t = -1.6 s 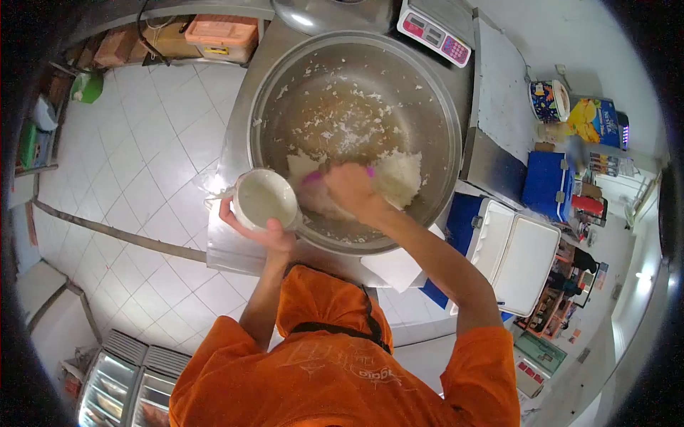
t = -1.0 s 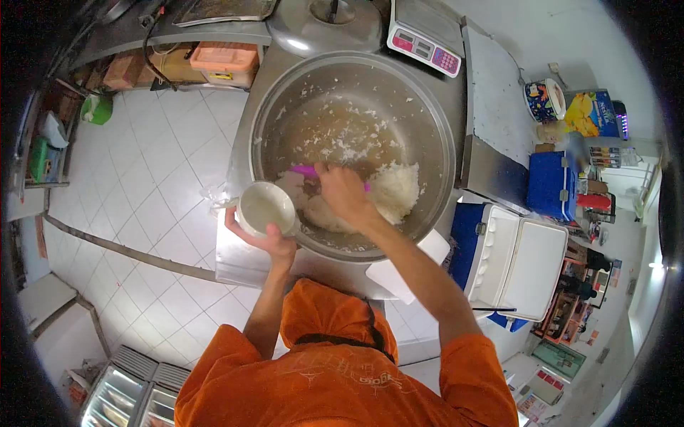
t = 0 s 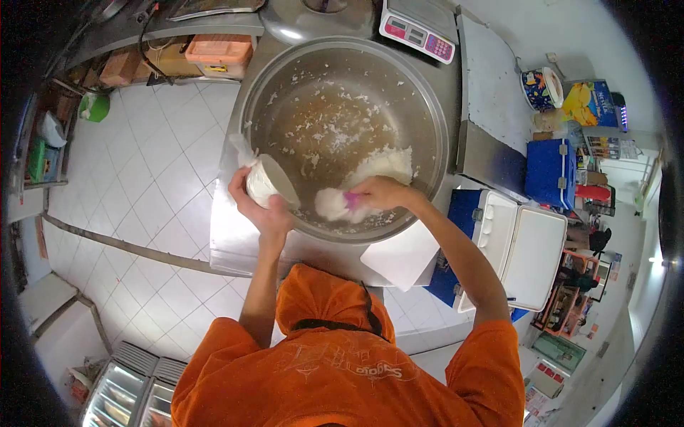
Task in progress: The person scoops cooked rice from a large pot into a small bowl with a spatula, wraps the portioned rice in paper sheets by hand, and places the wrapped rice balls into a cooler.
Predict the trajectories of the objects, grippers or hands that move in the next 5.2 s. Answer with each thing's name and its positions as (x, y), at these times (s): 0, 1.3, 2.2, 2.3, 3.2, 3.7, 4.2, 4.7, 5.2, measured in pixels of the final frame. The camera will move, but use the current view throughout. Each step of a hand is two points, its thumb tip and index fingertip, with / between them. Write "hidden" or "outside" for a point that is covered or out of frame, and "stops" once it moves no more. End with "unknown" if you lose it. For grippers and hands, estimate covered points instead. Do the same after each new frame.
small white plastic-lined bowl: (270, 184) (285, 197) (353, 156) (349, 160) (289, 191) (288, 198) (317, 185) (346, 175) (365, 199)
purple rice spatula: (351, 200) (349, 205) (359, 158) (388, 147) (356, 153) (341, 204) (371, 173) (392, 164) (391, 193)
left hand: (279, 185)/(244, 168) (270, 206)/(260, 183) (336, 138)/(358, 137) (329, 146)/(348, 136) (263, 185)/(271, 171) (274, 203)/(270, 181) (300, 160)/(320, 155) (327, 157)/(351, 152) (354, 177)/(379, 174)
right hand: (355, 202)/(351, 205) (371, 205)/(360, 199) (383, 196)/(385, 164) (406, 187)/(408, 158) (379, 161)/(376, 151) (360, 204)/(356, 200) (399, 193)/(388, 173) (405, 204)/(401, 187) (408, 233)/(402, 224)

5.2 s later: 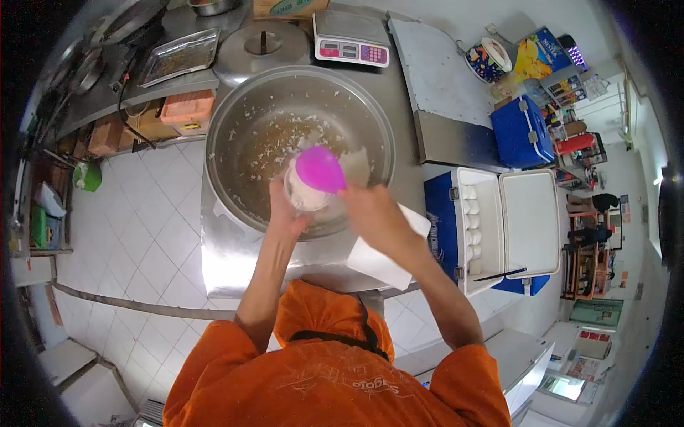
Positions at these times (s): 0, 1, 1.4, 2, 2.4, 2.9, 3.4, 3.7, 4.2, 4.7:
small white plastic-lined bowl: (307, 187) (250, 200) (252, 200) (305, 176) (301, 177) (288, 180) (303, 186) (307, 182) (304, 173) (337, 200)
purple rice spatula: (323, 172) (304, 203) (325, 209) (315, 172) (332, 164) (349, 171) (322, 180) (315, 183) (321, 182) (403, 209)
left hand: (292, 170)/(313, 162) (234, 200)/(233, 186) (239, 197)/(238, 185) (291, 154)/(310, 148) (284, 161)/(304, 155) (272, 165)/(292, 159) (287, 168)/(303, 165) (291, 162)/(305, 158) (284, 163)/(296, 157) (316, 187)/(333, 174)
right hand: (350, 204)/(343, 198) (321, 195)/(323, 193) (338, 200)/(335, 199) (331, 211)/(331, 179) (359, 185)/(353, 164) (373, 195)/(372, 179) (343, 191)/(347, 201) (322, 197)/(326, 199) (337, 202)/(336, 220) (423, 232)/(416, 240)

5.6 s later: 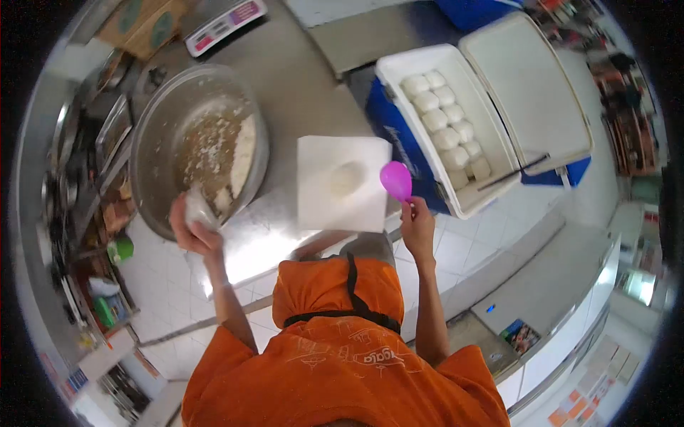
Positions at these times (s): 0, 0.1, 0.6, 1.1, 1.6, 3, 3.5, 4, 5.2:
small white plastic-lined bowl: (200, 211) (172, 221) (174, 220) (171, 219) (168, 226) (149, 236) (172, 185) (175, 196) (153, 237)
purple rice spatula: (398, 183) (341, 157) (226, 130) (224, 164) (234, 198) (227, 185) (167, 187) (170, 191) (216, 162)
left hand: (191, 220)/(180, 199) (163, 216)/(161, 207) (166, 218)/(163, 213) (168, 218)/(164, 213) (166, 223)/(159, 218) (145, 247)/(146, 232) (161, 187)/(170, 173) (163, 200)/(168, 183) (149, 249)/(149, 234)
right hand: (405, 203)/(407, 201) (360, 175)/(360, 172) (233, 131)/(240, 132) (233, 166)/(238, 160) (235, 200)/(241, 192) (232, 176)/(230, 180) (191, 206)/(171, 183) (185, 205)/(187, 201) (226, 151)/(228, 148)

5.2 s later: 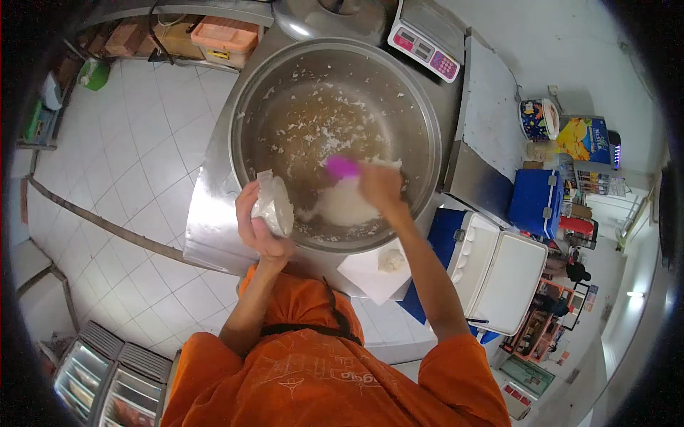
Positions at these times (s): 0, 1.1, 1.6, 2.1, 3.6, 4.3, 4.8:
small white plastic-lined bowl: (274, 208) (267, 210) (266, 208) (279, 193) (302, 194) (421, 207) (421, 207)
purple rice spatula: (343, 168) (351, 120) (289, 141) (355, 204) (342, 189) stops
white wrapping paper sheet: (379, 269) (379, 269) (379, 269) (379, 269) (379, 269) (379, 269) (401, 264)
molded rice ball: hidden hidden hidden hidden (304, 193) (423, 208) (423, 208)
left hand: (255, 219)/(256, 189) (248, 219)/(248, 187) (254, 216)/(248, 185) (265, 181)/(276, 167) (304, 221)/(323, 199) (345, 281)/(357, 275) (368, 282)/(369, 280)
right hand: (367, 177)/(366, 172) (357, 142)/(361, 144) (317, 143)/(315, 143) (380, 212)/(367, 204) (351, 278)/(413, 214) (417, 231)/(443, 222) (394, 298)/(398, 290)

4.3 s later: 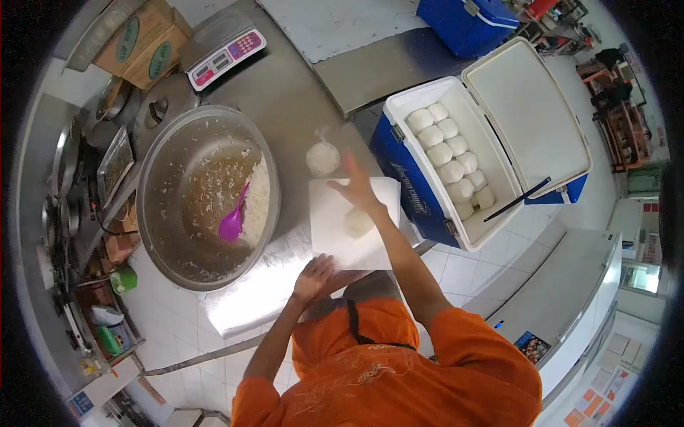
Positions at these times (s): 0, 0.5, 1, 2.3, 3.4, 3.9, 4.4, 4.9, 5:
left hand: (326, 276)/(331, 263) (333, 265)/(332, 262) (340, 243)/(336, 232) (337, 229)/(329, 225) (327, 230)/(321, 225) (370, 261)/(362, 239) (367, 258)/(361, 234) (370, 272)/(362, 243) (368, 264)/(362, 234)
right hand: (333, 182)/(348, 148) (378, 258)/(378, 246) (388, 227)/(389, 221) (392, 220)/(388, 218) (396, 218)/(401, 210) (404, 228)/(409, 219) (367, 192)/(360, 188) (371, 242)/(364, 230) (371, 245)/(366, 231)

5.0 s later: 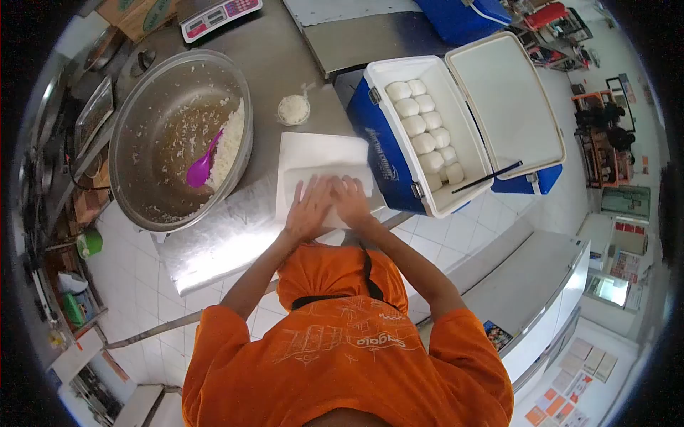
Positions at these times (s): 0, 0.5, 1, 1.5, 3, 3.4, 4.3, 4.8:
small white plastic-lined bowl: (293, 110) (293, 110) (293, 110) (293, 110) (293, 110) (293, 110) (300, 178) (309, 166)
white wrapping paper sheet: (324, 184) (328, 179) (329, 181) (328, 190) (455, 178) (439, 179) (453, 173) (453, 173)
molded rice ball: hidden (328, 179) (329, 181) (328, 190) (455, 177) (440, 179) (453, 173) (453, 173)
molded rice ball: (293, 109) (293, 109) (293, 109) (293, 109) (293, 109) (293, 109) (337, 177) (329, 177)
left hand: (333, 216)/(328, 184) (313, 181)/(312, 174) (312, 190)/(312, 168) (321, 195)/(321, 177) (453, 147)/(453, 139) (320, 132)/(304, 120) (317, 190)/(289, 158) (296, 228)/(300, 213)
right hand: (337, 198)/(333, 183) (343, 173)/(344, 162) (349, 188)/(345, 178) (347, 191)/(343, 185) (452, 170)/(454, 188) (448, 182)/(442, 182) (354, 155)/(334, 154) (303, 195)/(300, 170)

